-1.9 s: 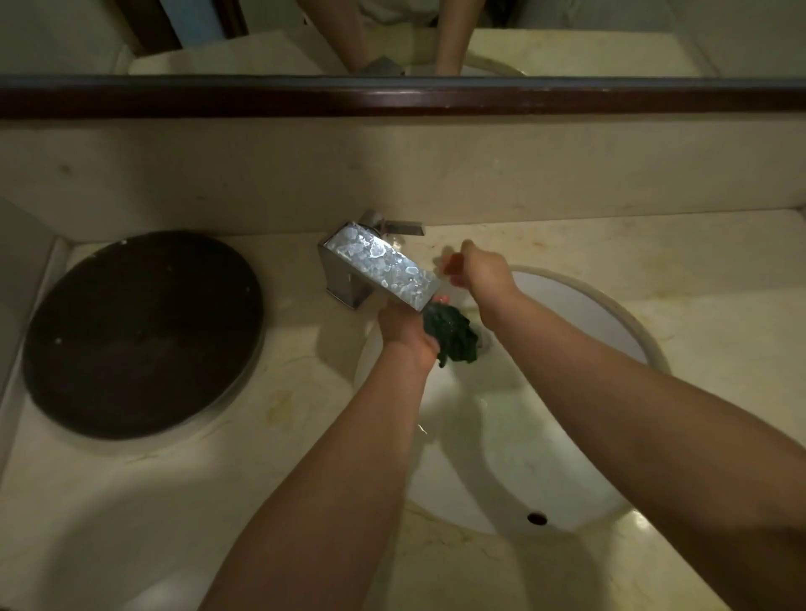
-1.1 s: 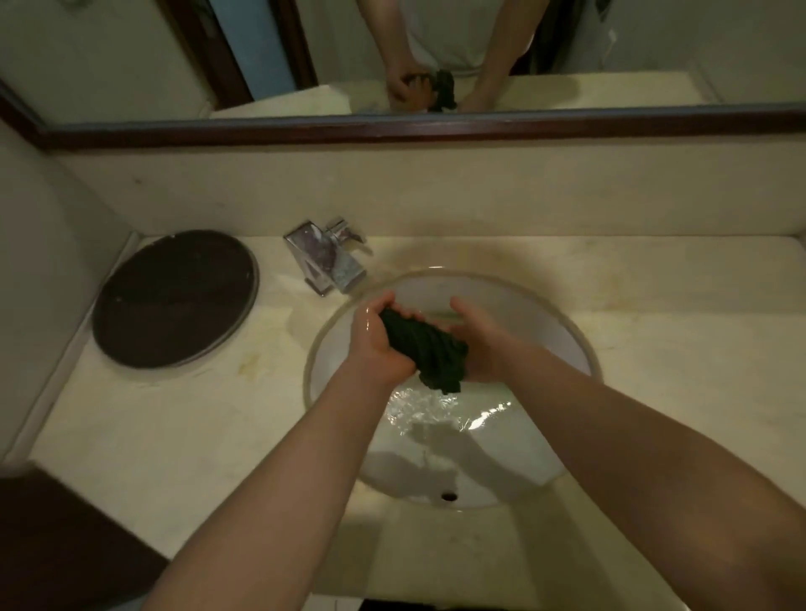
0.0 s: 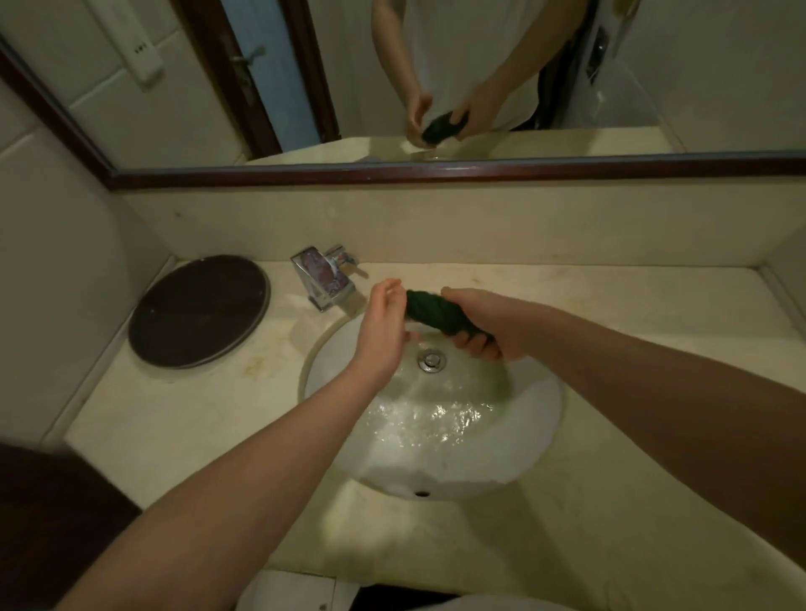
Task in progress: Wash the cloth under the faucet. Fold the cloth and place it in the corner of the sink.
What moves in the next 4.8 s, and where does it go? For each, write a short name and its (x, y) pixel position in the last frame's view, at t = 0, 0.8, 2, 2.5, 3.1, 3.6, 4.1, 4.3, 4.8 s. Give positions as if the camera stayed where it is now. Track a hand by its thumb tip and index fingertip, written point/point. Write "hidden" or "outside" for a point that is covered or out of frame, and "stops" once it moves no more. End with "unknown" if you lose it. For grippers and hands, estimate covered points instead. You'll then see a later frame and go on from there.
dark green cloth: (441, 314) (439, 321) (437, 296) (446, 286) (422, 321) (421, 329) (412, 347) (391, 354) (263, 348)
left hand: (402, 288)/(404, 284) (419, 315)/(425, 310) (424, 334)/(427, 271) (432, 283)/(430, 253) (422, 327)/(411, 339) (423, 339)/(431, 344) (425, 362)/(417, 337) (376, 333)/(391, 340) (246, 290)/(264, 290)
right hand: (441, 294)/(448, 331) (444, 310)/(445, 330) (440, 285)/(452, 317) (441, 286)/(451, 307) (428, 290)/(431, 305) (427, 305)/(441, 331) (410, 313)/(417, 358) (399, 319)/(405, 348) (332, 329)/(337, 315)

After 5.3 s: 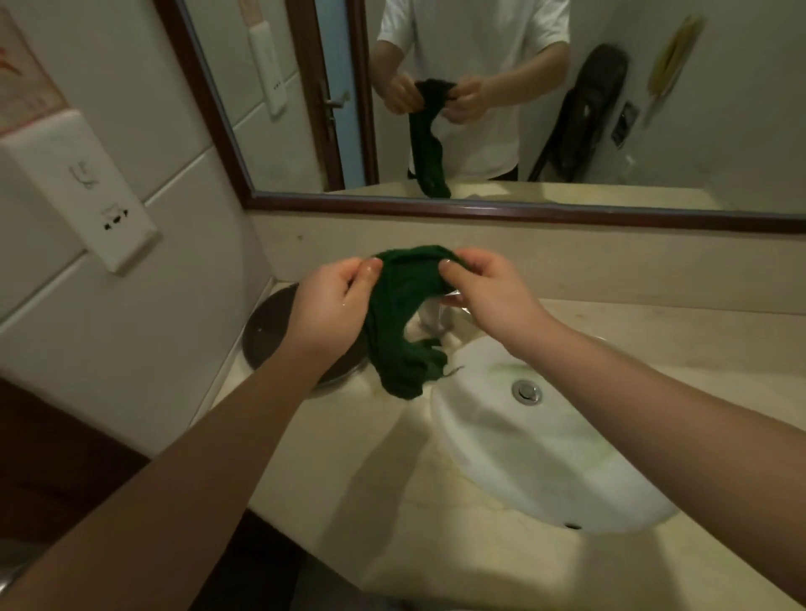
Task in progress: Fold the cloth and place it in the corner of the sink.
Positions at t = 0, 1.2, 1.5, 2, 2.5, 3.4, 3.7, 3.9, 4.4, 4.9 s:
dark green cloth: (401, 315) (383, 360) (362, 348) (324, 313) (343, 417) (352, 452) (349, 447) (344, 442) (359, 444) (341, 444)
left hand: (377, 262)/(387, 284) (392, 274)/(393, 262) (388, 234)/(384, 240) (214, 180)/(225, 181) (191, 434)/(204, 437) (318, 530)/(303, 515) (275, 517)/(281, 518) (211, 457)/(225, 449) (389, 446)/(382, 422) (417, 465)/(400, 446)
right hand: (443, 261)/(427, 270) (379, 266)/(384, 279) (384, 376)/(372, 362) (423, 272)/(418, 279) (439, 412)/(444, 418) (431, 480)/(435, 455) (439, 449)/(438, 446) (437, 392)/(432, 394) (436, 399)/(432, 400) (398, 383)/(392, 390)

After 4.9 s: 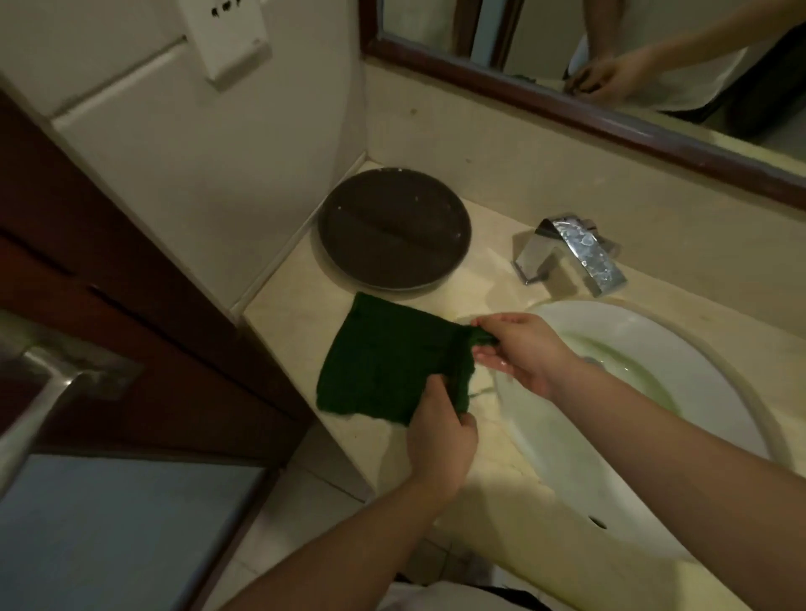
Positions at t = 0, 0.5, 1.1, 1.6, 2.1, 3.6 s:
dark green cloth: (397, 360) (364, 358) (371, 356) (374, 337) (383, 322) (391, 251)
left hand: (467, 409)/(455, 384) (325, 360)/(300, 363) (316, 383)/(308, 355) (337, 361)/(347, 340) (382, 355)/(357, 303) (402, 274)/(394, 243)
right hand: (478, 321)/(467, 326) (381, 309)/(382, 315) (381, 432)/(393, 396) (406, 361)/(405, 358) (408, 334)/(427, 346) (418, 283)/(412, 275)

